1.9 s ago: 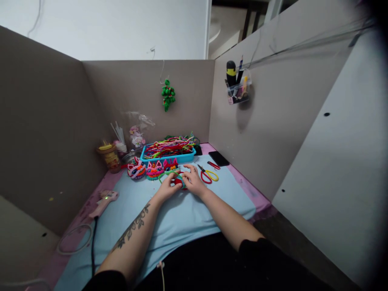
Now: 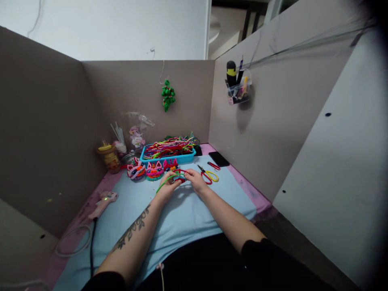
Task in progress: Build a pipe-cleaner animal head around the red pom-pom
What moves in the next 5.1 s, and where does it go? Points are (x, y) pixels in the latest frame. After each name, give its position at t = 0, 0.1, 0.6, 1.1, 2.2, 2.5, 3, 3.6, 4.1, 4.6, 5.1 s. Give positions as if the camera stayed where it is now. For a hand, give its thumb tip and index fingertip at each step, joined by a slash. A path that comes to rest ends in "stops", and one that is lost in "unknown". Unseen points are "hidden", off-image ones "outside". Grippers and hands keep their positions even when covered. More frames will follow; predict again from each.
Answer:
red and teal pipe-cleaner animal head with green stem: (176, 178) (176, 178) (179, 181) (179, 189) (178, 186) (173, 179) stops
right hand: (184, 173)/(184, 177) (184, 173)/(184, 176) (183, 175)/(184, 174) (181, 183)/(181, 183) (181, 175)/(182, 174) (175, 183)/(175, 177) (175, 183)/(172, 181) (179, 179)/(179, 171) (175, 181)/(176, 183) stops

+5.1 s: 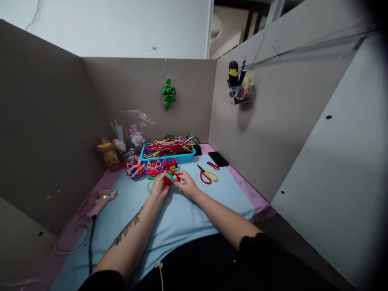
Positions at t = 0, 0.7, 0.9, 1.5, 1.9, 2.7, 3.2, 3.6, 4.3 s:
red and teal pipe-cleaner animal head with green stem: (170, 179) (176, 187) (177, 177) (178, 172) (177, 172) (174, 172) (178, 176) (173, 172) (174, 172)
left hand: (169, 170)/(168, 173) (176, 176)/(172, 171) (171, 172)/(166, 170) (180, 176)/(177, 170) (175, 175)/(172, 168) (176, 175)/(171, 167) (177, 177)/(176, 171) (172, 173)/(170, 168) (174, 175)/(171, 169)
right hand: (175, 182)/(175, 181) (177, 182)/(180, 176) (183, 175)/(186, 171) (182, 174)/(186, 170) (182, 175)/(185, 172) (182, 174)/(185, 173) (188, 174)/(183, 172) (196, 168)/(194, 166) (185, 173)/(187, 171)

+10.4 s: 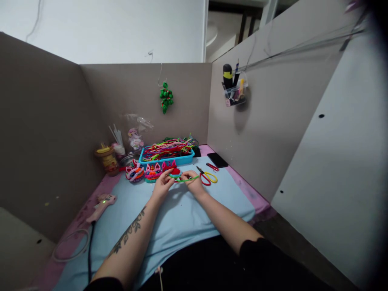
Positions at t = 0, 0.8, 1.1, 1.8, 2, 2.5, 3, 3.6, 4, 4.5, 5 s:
red and teal pipe-cleaner animal head with green stem: (176, 175) (177, 174) (175, 174) (179, 171) (176, 180) (175, 182) (175, 183) (171, 176) (165, 175) (169, 175) (174, 178)
left hand: (176, 179)/(174, 170) (177, 179)/(175, 170) (177, 179)/(174, 169) (173, 176)/(172, 169) (170, 174)/(170, 170) (174, 177)/(176, 173) (174, 178)/(172, 171) (171, 176)/(168, 170) (165, 173)/(162, 169) (167, 174)/(166, 169) (173, 178)/(172, 171)
right hand: (183, 176)/(182, 177) (182, 175)/(182, 175) (181, 177)/(181, 175) (185, 173)/(184, 176) (181, 177)/(182, 180) (179, 179)/(178, 178) (178, 182)/(180, 183) (179, 180)/(179, 175) (187, 173)/(187, 173) (179, 182)/(179, 171) (179, 178)/(181, 179)

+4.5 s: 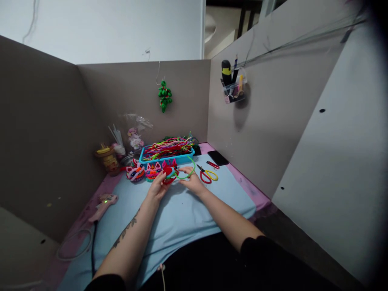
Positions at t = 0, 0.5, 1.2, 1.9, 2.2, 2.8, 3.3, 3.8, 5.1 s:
red and teal pipe-cleaner animal head with green stem: (169, 174) (174, 177) (178, 180) (175, 178) (175, 178) (175, 178) (175, 179) (176, 176) (177, 176)
left hand: (167, 174)/(166, 168) (173, 177)/(172, 171) (176, 182)/(176, 175) (178, 183)/(177, 177) (179, 185)/(178, 178) (175, 178)/(177, 176) (173, 175)/(174, 176) (177, 179)/(175, 174) (171, 173)/(173, 172)
right hand: (179, 181)/(179, 170) (179, 177)/(181, 178) (183, 175)/(183, 176) (181, 178)/(180, 177) (181, 179)/(181, 178) (184, 173)/(183, 173) (178, 181)/(177, 181) (178, 181)/(178, 181) (182, 176)/(183, 177)

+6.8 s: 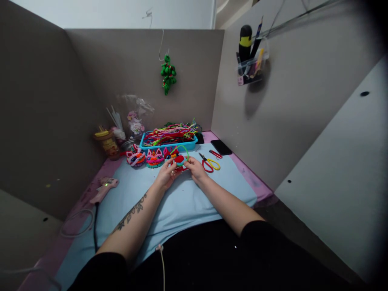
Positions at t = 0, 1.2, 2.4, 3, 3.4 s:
left hand: (177, 162)/(175, 159) (179, 170)/(176, 162) stops

